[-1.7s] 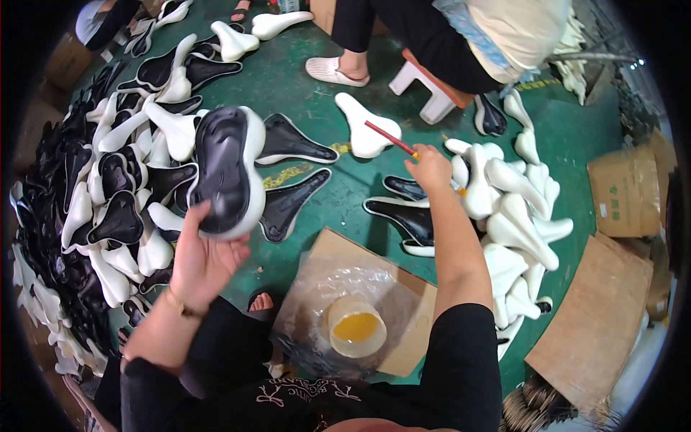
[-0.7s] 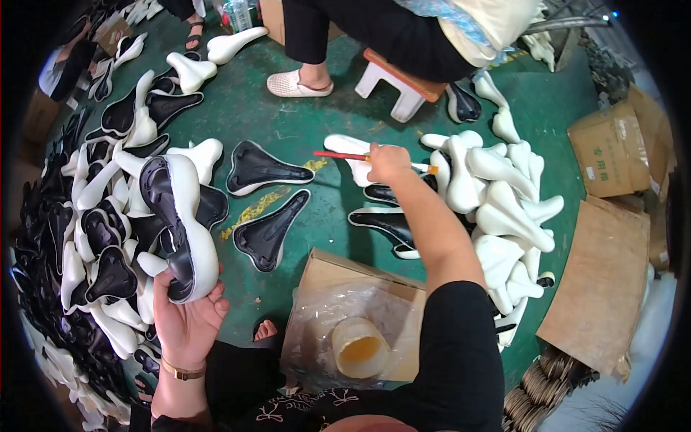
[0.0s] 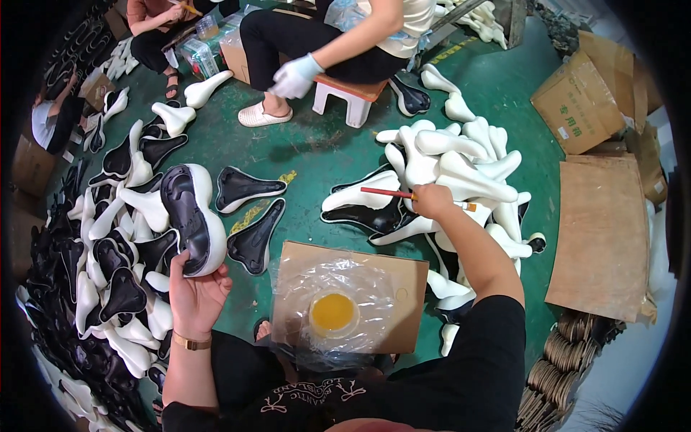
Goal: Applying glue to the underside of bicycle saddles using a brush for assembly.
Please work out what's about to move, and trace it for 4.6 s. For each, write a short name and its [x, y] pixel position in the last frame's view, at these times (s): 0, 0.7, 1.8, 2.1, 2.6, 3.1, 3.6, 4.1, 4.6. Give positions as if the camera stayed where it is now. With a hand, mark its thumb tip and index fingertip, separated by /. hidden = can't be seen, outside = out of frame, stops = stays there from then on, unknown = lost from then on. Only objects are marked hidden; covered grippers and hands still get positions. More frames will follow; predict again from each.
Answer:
white foam saddle with black underside: [194, 218] [196, 224] [199, 232] [208, 259] [308, 399] [332, 405] [238, 386] [282, 384] [290, 379]
red and yellow glue brush: [419, 198] [432, 196] [390, 146] [399, 206] [413, 394] [402, 363] [468, 333] [391, 313] [411, 329]
left hand: [184, 251]/[211, 242] [185, 255]/[211, 253] [182, 259]/[210, 261] [179, 285]/[213, 282] outside/[315, 392] outside/[310, 408] [214, 418]/[262, 380] [255, 381]/[283, 386] [270, 376]/[295, 377]
right hand: [417, 204]/[418, 199] [433, 200]/[433, 196] [393, 155]/[392, 143] [388, 214]/[394, 206] [377, 413]/[376, 385] [383, 380]/[376, 361] [480, 319]/[448, 319] [359, 317]/[360, 307] [385, 327]/[383, 318]

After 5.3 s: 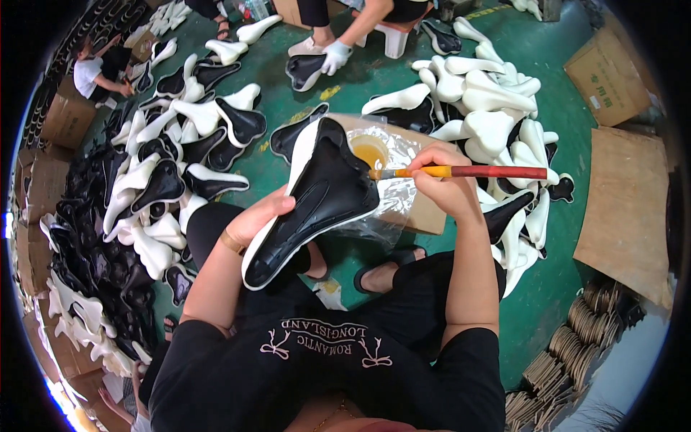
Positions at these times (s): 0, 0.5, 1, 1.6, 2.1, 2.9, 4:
white foam saddle with black underside: [316, 197] [308, 179] [312, 182] [320, 177] [316, 160] [329, 133] [262, 181]
red and yellow glue brush: [451, 172] [466, 161] [465, 161] [456, 171] [424, 161] [413, 209] [441, 162]
left hand: [294, 199]/[318, 187] [284, 197]/[304, 175] [285, 203]/[305, 175] [317, 229]/[314, 170] [319, 196]/[309, 149] [321, 149]/[320, 123] [293, 172]/[303, 153]
right hand: [417, 175]/[416, 170] [439, 148]/[438, 144] [447, 149]/[447, 145] [418, 167]/[420, 166] [396, 158]/[399, 154] [370, 213]/[369, 207] [404, 157]/[406, 152]

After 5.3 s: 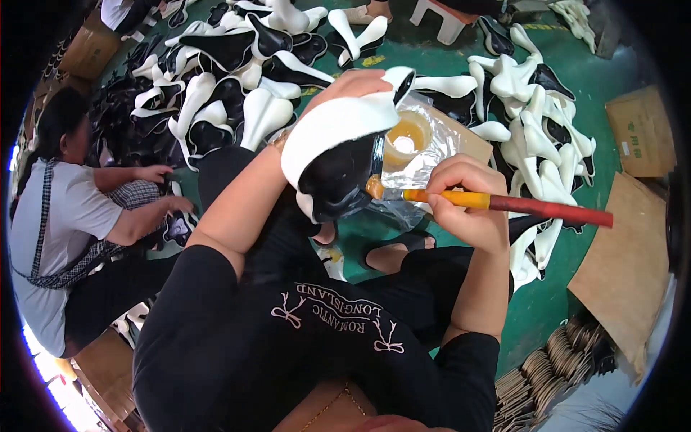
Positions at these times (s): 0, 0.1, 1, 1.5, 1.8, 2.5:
white foam saddle with black underside: [340, 146] [339, 143] [347, 106] [385, 123] [376, 119] [430, 61]
red and yellow glue brush: [480, 201] [480, 205] [519, 197] [482, 186] [525, 209] [504, 200]
left hand: [370, 123]/[388, 97] [369, 113]/[385, 87] [334, 96]/[330, 62] [343, 121]/[355, 88] [324, 120]/[332, 90] [378, 76]/[374, 57]
right hand: [435, 196]/[439, 191] [430, 204]/[434, 197] [502, 179]/[508, 172] [450, 164]/[453, 155] [499, 181]/[502, 171] [503, 189]/[502, 179]

